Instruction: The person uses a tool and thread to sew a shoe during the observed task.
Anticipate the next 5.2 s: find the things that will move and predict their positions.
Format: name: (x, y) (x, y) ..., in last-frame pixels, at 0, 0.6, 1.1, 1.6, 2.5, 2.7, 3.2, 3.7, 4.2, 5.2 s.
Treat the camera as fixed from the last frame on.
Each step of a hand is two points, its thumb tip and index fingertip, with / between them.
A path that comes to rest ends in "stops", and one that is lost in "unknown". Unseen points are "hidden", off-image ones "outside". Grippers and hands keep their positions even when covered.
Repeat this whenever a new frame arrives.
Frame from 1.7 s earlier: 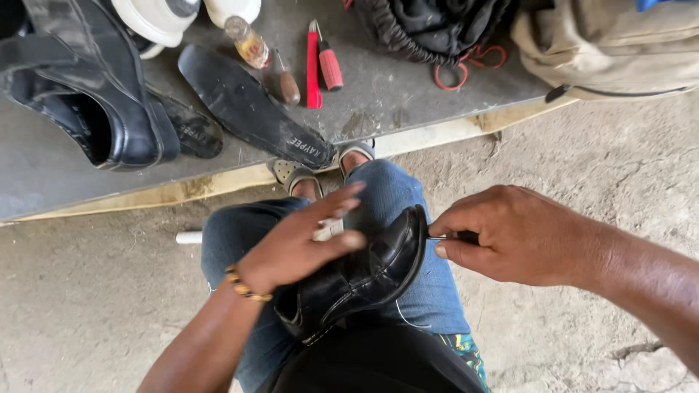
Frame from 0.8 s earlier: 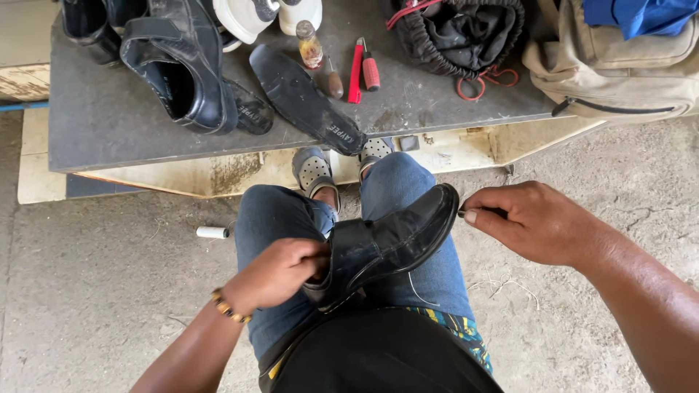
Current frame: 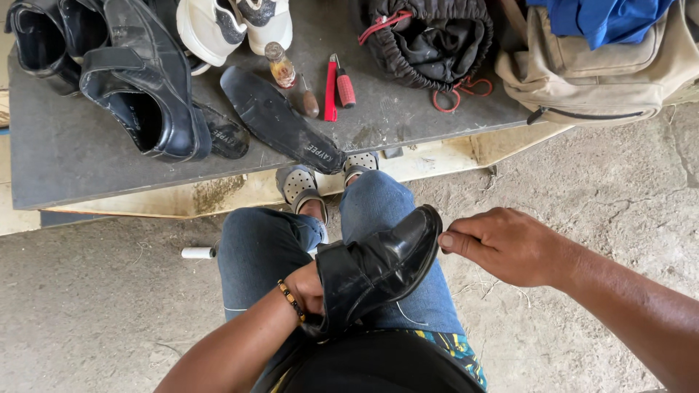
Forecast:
black leather shoe: (377, 270) (380, 279) (387, 290) (390, 290) (362, 270) (359, 271) (355, 268) (350, 268) stops
stitching awl: (450, 237) (452, 248) (464, 264) (467, 264) (436, 231) (472, 221) (464, 228) (431, 227) (457, 241) (455, 237)
white sewing thread: (402, 312) (404, 322) (246, 317) (249, 318) (401, 311) (404, 311) (406, 285) stops
left hand: (364, 267)/(373, 274) (378, 295)/(390, 284) (367, 310)/(384, 303) (371, 318)/(385, 309) (339, 281)/(339, 254) (329, 264)/(340, 255) (338, 266)/(344, 266) (219, 268)/(231, 250) (276, 263)/(284, 240) (292, 287)/(305, 281)
right hand: (443, 231)/(454, 253) (446, 259)/(493, 260) (456, 275)/(501, 276) (457, 282)/(504, 279) (428, 242)/(466, 239) (427, 244)/(483, 230) (434, 242)/(447, 230) (422, 238)/(419, 230) (445, 244)/(433, 238) (447, 239)/(440, 229)

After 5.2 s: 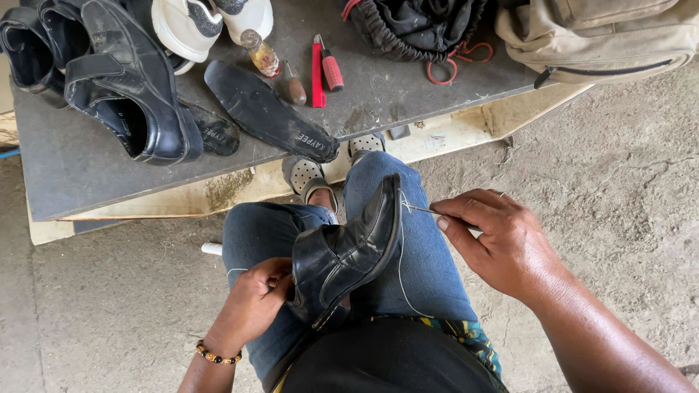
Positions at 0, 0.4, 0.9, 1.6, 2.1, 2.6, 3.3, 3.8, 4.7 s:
black leather shoe: (345, 257) (341, 255) (344, 257) (342, 256) (345, 255) (349, 266) (316, 258) (332, 257) (336, 251)
stitching awl: (450, 217) (568, 241) (430, 198) (420, 208) (450, 209) (439, 229) (433, 219) (436, 236) (420, 222)
white sewing thread: (401, 267) (539, 243) (407, 192) (404, 199) (278, 265) (232, 257) (387, 213) (389, 209) (244, 233)
left hand: (291, 277)/(305, 270) (292, 275)/(305, 277) (280, 286)/(271, 295) (289, 272)/(287, 280) (263, 270)/(268, 281) (395, 258)/(379, 163) (346, 251)/(351, 156) (367, 221)/(375, 161) (367, 215)/(385, 163)
right hand: (441, 219)/(434, 210) (585, 237)/(558, 216) (412, 209)/(408, 170) (386, 229)/(417, 213) (417, 219)/(426, 190) (426, 235)/(419, 228) (428, 231)/(420, 226) (428, 248)/(412, 218) (421, 233)/(402, 210)

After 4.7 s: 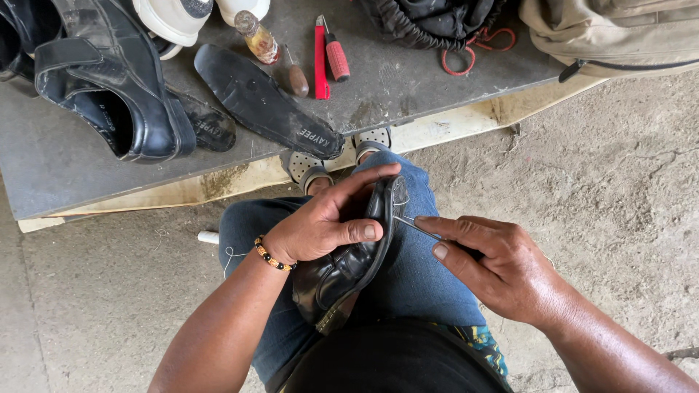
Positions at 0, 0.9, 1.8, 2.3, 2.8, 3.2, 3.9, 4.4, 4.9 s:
black leather shoe: (344, 262) (370, 270) (372, 275) (371, 276) (370, 277) (375, 275) (368, 263) stops
stitching awl: (437, 237) (426, 231) (417, 232) (415, 230) (415, 231) (432, 230) (465, 228) stops
white sewing thread: (402, 201) (402, 201) (402, 201) (402, 201) (402, 201) (402, 201) (277, 276) (402, 192) (266, 328)
left hand: (380, 230)/(399, 171) (412, 245)/(411, 179) (412, 248)/(407, 183) (410, 248)/(404, 183) (410, 248)/(405, 184) (415, 251)/(409, 186) (241, 301)/(246, 292) (312, 286)/(319, 292) (217, 374)/(221, 374)
right hand: (439, 250)/(417, 222) (464, 250)/(429, 231) (454, 247)/(421, 233) (450, 248)/(421, 233) (443, 243)/(416, 236) (433, 246)/(443, 251) (449, 238)/(447, 233) stops

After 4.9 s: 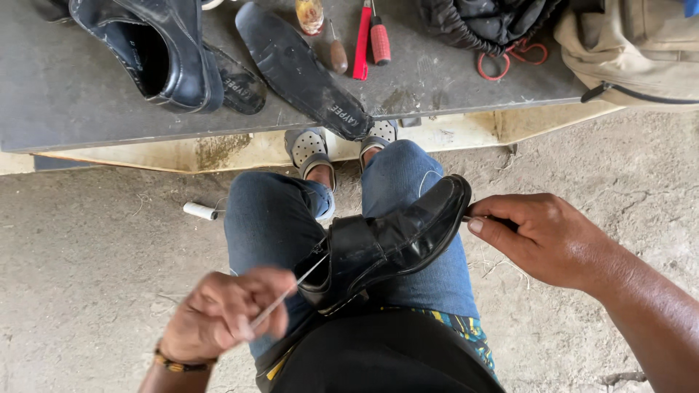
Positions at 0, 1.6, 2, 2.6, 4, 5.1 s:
black leather shoe: (382, 245) (393, 263) (405, 247) (400, 242) (375, 236) (373, 235)
stitching awl: (486, 219) hidden hidden (536, 167) (474, 166) (468, 168)
white sewing thread: (295, 284) (428, 193) (266, 275) (270, 273) (455, 189) (450, 192)
left hand: (238, 324)/(242, 325) (392, 275)/(408, 263) (394, 237)/(411, 232) (389, 244)/(396, 224) (346, 262)/(335, 211) (346, 261)/(336, 213)
right hand: (472, 225)/(469, 225) (469, 252)/(516, 261) (487, 184)/(525, 205) (482, 202)/(528, 190) (472, 169)/(460, 157) (478, 177)/(463, 163)

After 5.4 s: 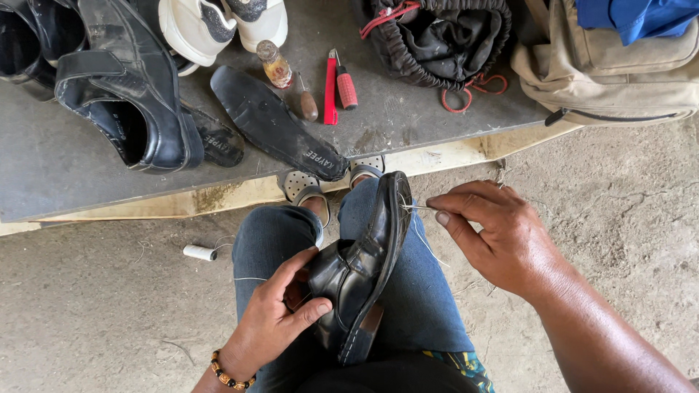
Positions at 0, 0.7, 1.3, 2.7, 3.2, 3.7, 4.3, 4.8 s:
black leather shoe: (356, 271) (360, 276) (352, 278) (361, 292) (350, 283) (350, 283) (351, 283) (370, 283)
stitching awl: (433, 209) (478, 228) (469, 262) (482, 255) (444, 269) (442, 268) (429, 256) (426, 262)
white sewing thread: (417, 229) (437, 207) (427, 226) (440, 243) (423, 243) stops
left hand: (329, 302)/(318, 253) (327, 311)/(324, 257) (283, 315)/(280, 318) (397, 290)/(389, 199) (387, 268)/(400, 191) (388, 268)/(401, 193) (394, 259)/(409, 198) (415, 270)/(416, 199)
right hand: (443, 215)/(430, 204) (456, 233)/(450, 196) (476, 239)/(472, 256) (487, 258)/(463, 235) (444, 283)/(425, 249) (440, 280)/(424, 250) (451, 275)/(423, 247) (468, 282)/(433, 255)

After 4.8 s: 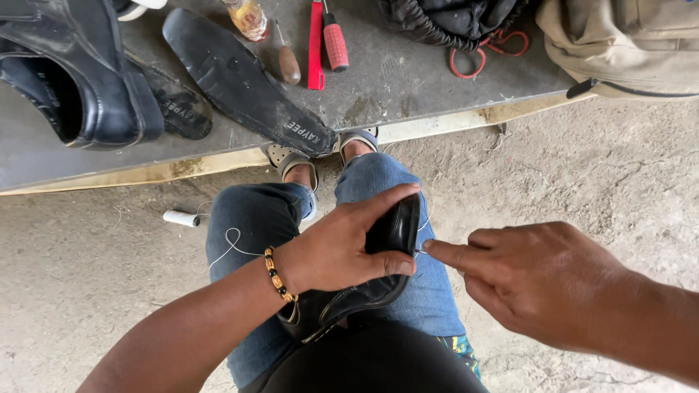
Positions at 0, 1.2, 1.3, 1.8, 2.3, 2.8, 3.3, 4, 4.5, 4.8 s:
black leather shoe: (360, 275) (370, 265) (357, 261) (359, 276) (365, 286) (383, 276) (376, 280) (357, 292) (332, 272) (336, 278)
stitching awl: (423, 252) (443, 248) (445, 247) (465, 243) (456, 252) (463, 254) (459, 249) (454, 241) (562, 263) (484, 258)
white sewing thread: (232, 242) (232, 242) (232, 242) (251, 303) (200, 322) (226, 299) (228, 302) (235, 316) (442, 212) (431, 221)
left hand: (412, 269)/(415, 185) (420, 263)/(417, 186) (392, 256)/(399, 180) (200, 330)/(205, 317) (325, 291)/(341, 280) (357, 291)/(368, 260) (343, 300)/(358, 270) (347, 286)/(352, 259) (319, 257)/(328, 239) (229, 275)/(253, 258)
right hand: (468, 277)/(430, 244) (430, 255)/(444, 259) (433, 254)/(431, 248) (447, 252)/(449, 243) (444, 253)/(442, 258) (449, 267)/(498, 294) (439, 277)/(493, 296) (427, 255)/(488, 254) (555, 278)/(506, 296) (489, 253)/(469, 262)

